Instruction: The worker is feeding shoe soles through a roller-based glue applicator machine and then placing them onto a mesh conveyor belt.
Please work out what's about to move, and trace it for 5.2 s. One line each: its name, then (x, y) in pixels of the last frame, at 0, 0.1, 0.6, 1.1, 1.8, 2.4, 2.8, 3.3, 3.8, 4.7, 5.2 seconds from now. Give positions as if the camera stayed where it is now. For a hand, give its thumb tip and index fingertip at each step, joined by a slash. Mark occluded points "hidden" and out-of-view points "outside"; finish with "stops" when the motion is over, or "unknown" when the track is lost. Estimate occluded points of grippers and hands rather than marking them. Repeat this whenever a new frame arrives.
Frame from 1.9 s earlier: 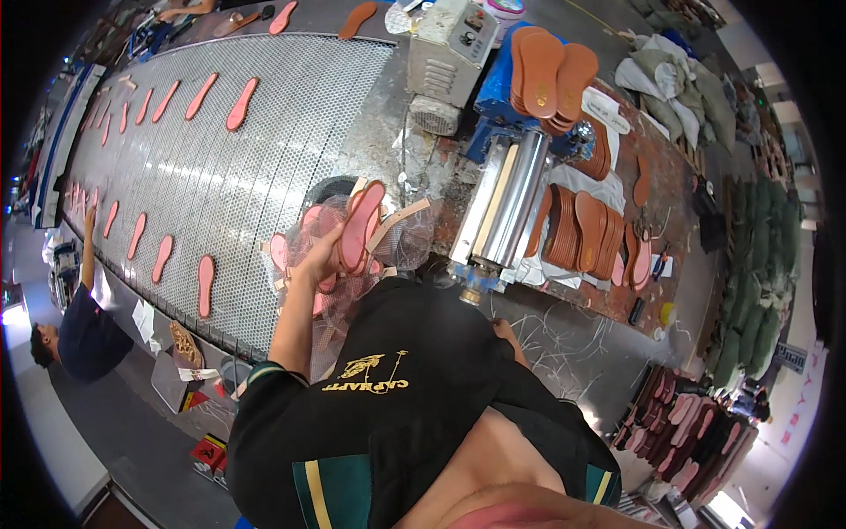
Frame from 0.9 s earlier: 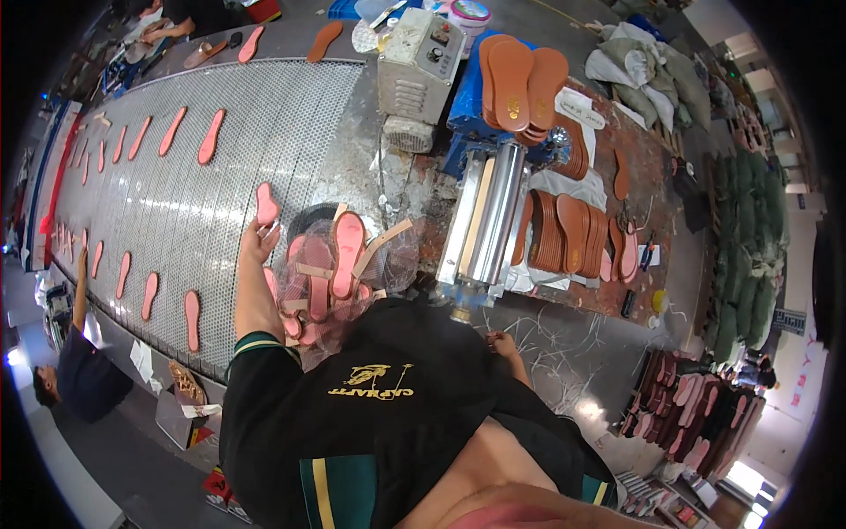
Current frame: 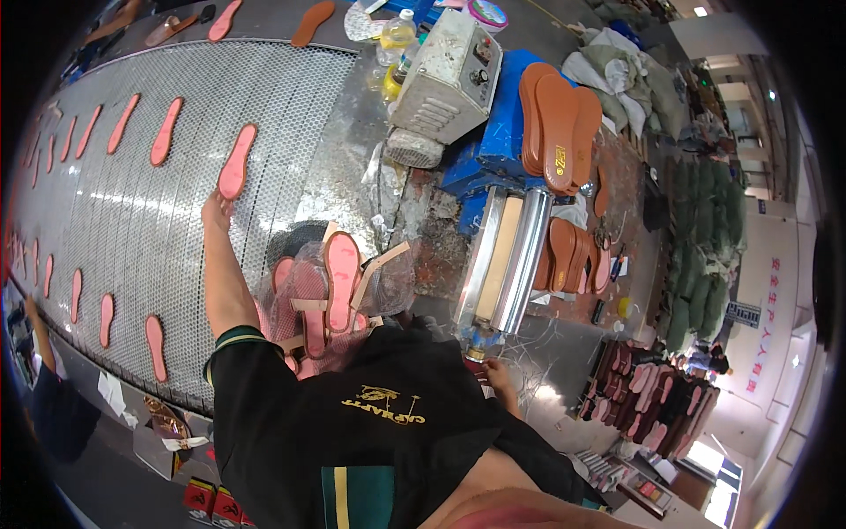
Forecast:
brown sole with pink underside: (237, 161) (256, 129) stops
brown sole with pink underside: (562, 251) (562, 251) (562, 251) (552, 244) (526, 264) (442, 236) (269, 299) (197, 342) stops
brown sole with pink underside: (584, 132) (584, 132) (584, 132) (584, 132) (584, 132) (584, 132) (584, 132) (584, 132) (589, 130) (562, 252) (497, 250)
left hand: (215, 190)/(220, 189) (224, 177)/(228, 177) (328, 233)/(333, 235) (387, 281)/(388, 279) (480, 275)/(507, 231) (413, 253)/(425, 213) (263, 311)/(264, 288) (214, 369)/(219, 367) (325, 323)/(318, 310) (374, 305)/(381, 294) (461, 275)/(492, 230)
right hand: (482, 363)/(478, 361) (482, 368)/(478, 366) (549, 298)/(554, 293) (547, 272)/(564, 269) (546, 291)/(563, 273) (456, 323)/(453, 323) (457, 328)/(453, 328) (493, 320)/(487, 322) (581, 183)/(613, 168) (609, 285)/(601, 291) (549, 295)/(542, 290)

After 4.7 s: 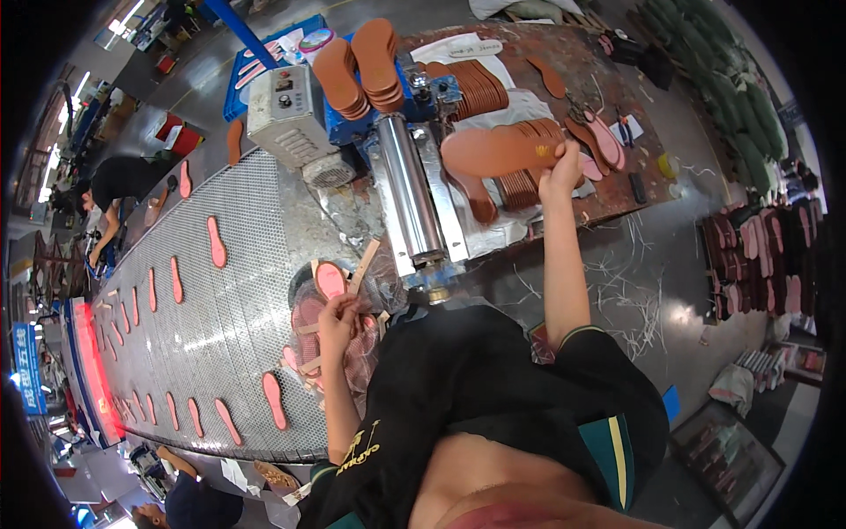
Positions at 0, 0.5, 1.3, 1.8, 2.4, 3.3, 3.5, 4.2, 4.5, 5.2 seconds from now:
brown sole with pink underside: (502, 152) (418, 198) (266, 311) (268, 295) (244, 209) stops
brown sole with pink underside: (522, 154) (522, 154) (522, 154) (522, 154) (522, 154) (505, 147) (466, 170) (342, 221) (272, 295) (250, 408)
left hand: (353, 307)/(354, 296) (380, 239)/(372, 187) (256, 324)/(269, 319) (255, 311)/(264, 315) (288, 261)/(290, 262) (344, 246)/(343, 238) (369, 217)/(361, 187) (346, 238)/(328, 199) (304, 298)/(294, 277) (306, 401)/(311, 398)
right hand: (562, 140)/(559, 151) (508, 198)/(502, 200) (505, 281)/(507, 296) (526, 294)/(525, 310) (540, 221)/(544, 220) (531, 176)/(534, 146) (489, 188)/(483, 158) (497, 292)/(495, 293) (502, 294)/(500, 296) (514, 276)/(514, 279)

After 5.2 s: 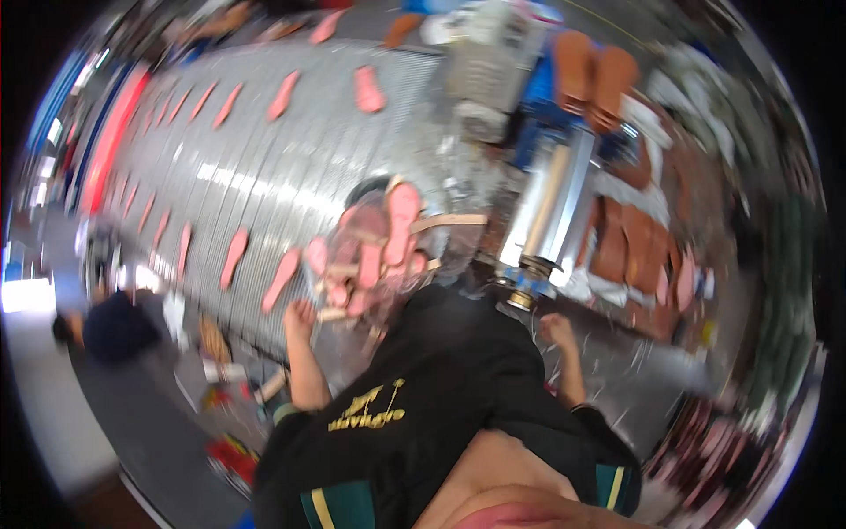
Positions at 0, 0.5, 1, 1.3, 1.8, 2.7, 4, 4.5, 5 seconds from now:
brown sole with pink underside: (612, 82) (612, 82) (612, 82) (612, 82) (612, 82) (620, 79) (483, 176) (332, 190) (374, 128)
left hand: (292, 300)/(298, 300) (400, 256)/(401, 248) (443, 289)/(445, 283) (451, 288)/(454, 282) (449, 294)/(453, 288) (453, 256)/(455, 251) (441, 194)/(462, 149) (305, 192)/(321, 201) (355, 134)/(363, 139)
right hand: (545, 319)/(543, 321) (709, 391)/(719, 376) (696, 430)/(697, 418) (692, 501)/(689, 481) (682, 504)/(675, 499) (631, 112)/(640, 98) (533, 326)/(533, 330) (548, 336)/(545, 336) (530, 362)/(529, 360)

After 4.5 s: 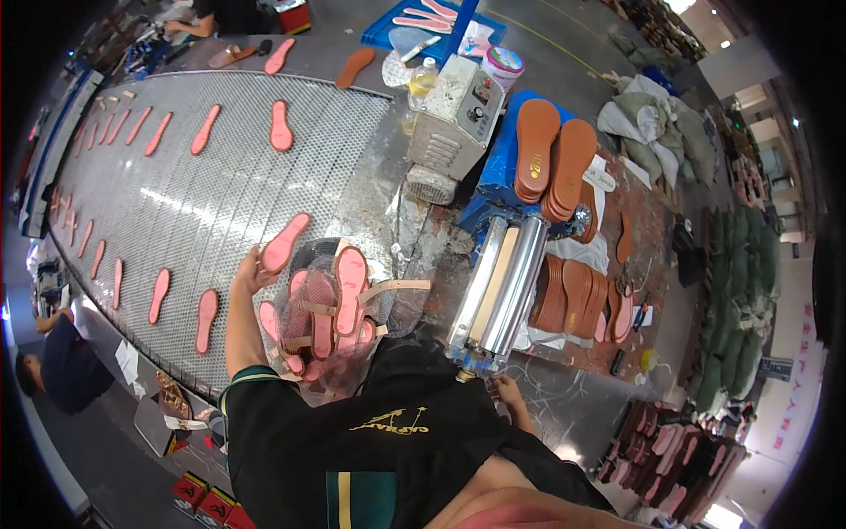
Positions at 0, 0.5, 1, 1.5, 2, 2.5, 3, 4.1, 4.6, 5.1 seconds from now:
brown sole with pink underside: (286, 242) (328, 170) (334, 147) stops
brown sole with pink underside: (576, 295) (576, 295) (576, 295) (567, 287) (541, 294) (490, 269) (388, 274) (226, 340) stops
brown sole with pink underside: (572, 163) (572, 163) (572, 163) (572, 163) (572, 163) (572, 163) (572, 163) (572, 163) (574, 151) (569, 218)
left hand: (260, 244)/(275, 252) (310, 182)/(317, 186) (350, 232)/(356, 234) (394, 308)/(397, 307) (459, 290)/(469, 256) (452, 281)/(467, 238) (389, 298)/(389, 272) (259, 327)/(252, 321) (313, 317)/(310, 313) (362, 311)/(367, 304)
right hand: (493, 381)/(490, 380) (477, 406)/(476, 403) (553, 346)/(562, 341) (566, 314)/(580, 312) (556, 318)/(568, 292) (517, 353)/(528, 340) (493, 385)/(489, 383) (608, 286)/(614, 277) (517, 168)/(545, 154) (616, 257)/(617, 242)

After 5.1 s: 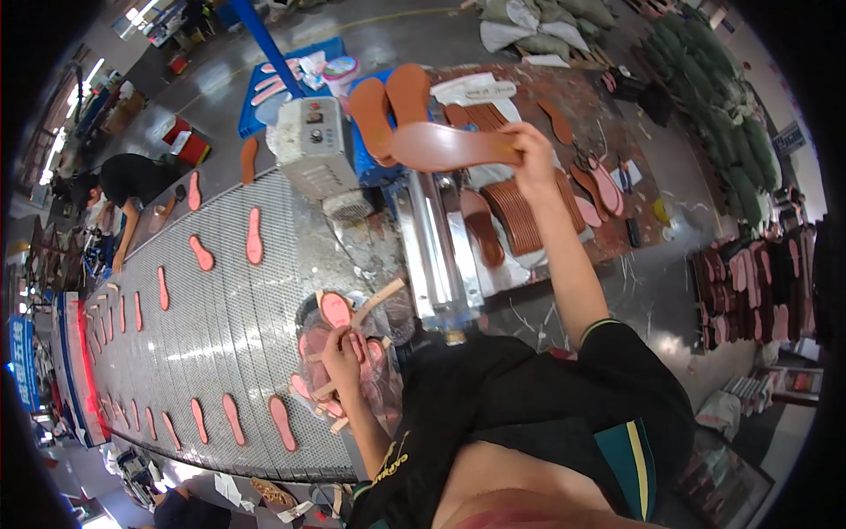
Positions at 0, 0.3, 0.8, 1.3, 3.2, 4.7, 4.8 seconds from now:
brown sole with pink underside: (456, 147) (488, 232) (417, 251) (309, 266) (275, 225) stops
stack of brown soles: (570, 198) (570, 198) (570, 198) (570, 198) (556, 195) (583, 271) (579, 273)
left hand: (347, 337)/(347, 329) (385, 297)/(378, 273) (390, 280)/(384, 236) (307, 299)/(309, 283) (400, 364)/(402, 365) (586, 247)/(566, 232) (576, 244)/(562, 234)
right hand: (514, 144)/(504, 132) (537, 218)/(526, 210) (503, 283)/(502, 290) (525, 334)/(526, 338) (553, 212)/(574, 199) (582, 284)/(539, 281) (578, 284)/(537, 283)

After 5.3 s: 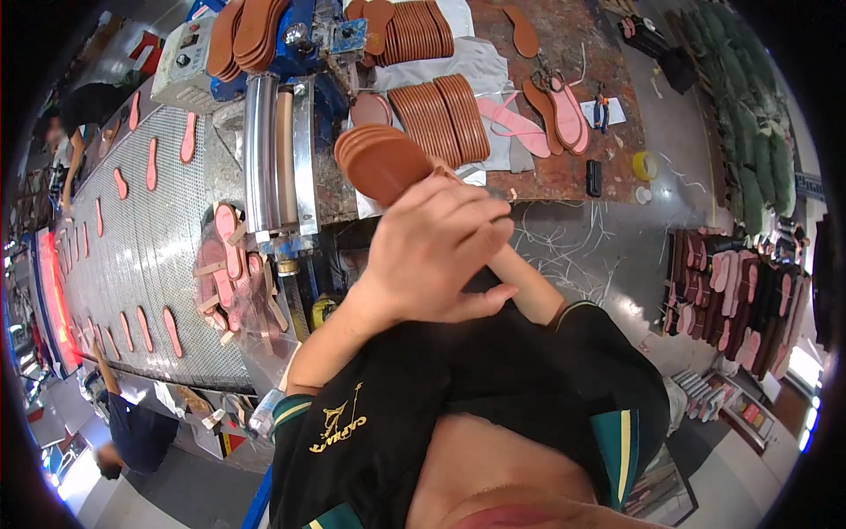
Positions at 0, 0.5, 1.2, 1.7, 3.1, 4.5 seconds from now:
stack of brown soles: (394, 172) (424, 170) (328, 61) (423, 213) (445, 111) (445, 111)
brown sole with pink underside: hidden hidden hidden hidden (309, 148) (168, 323)
left hand: (496, 278)/(498, 231) (379, 203)/(356, 134) (311, 144)/(214, 122) (415, 240)/(397, 190) (256, 196)/(249, 146) (196, 334)/(202, 326)
right hand: (426, 210)/(414, 172) (478, 185)/(486, 94) (473, 180)/(505, 83) (450, 234)/(443, 185) (343, 151)/(339, 120) (450, 219)/(449, 219)

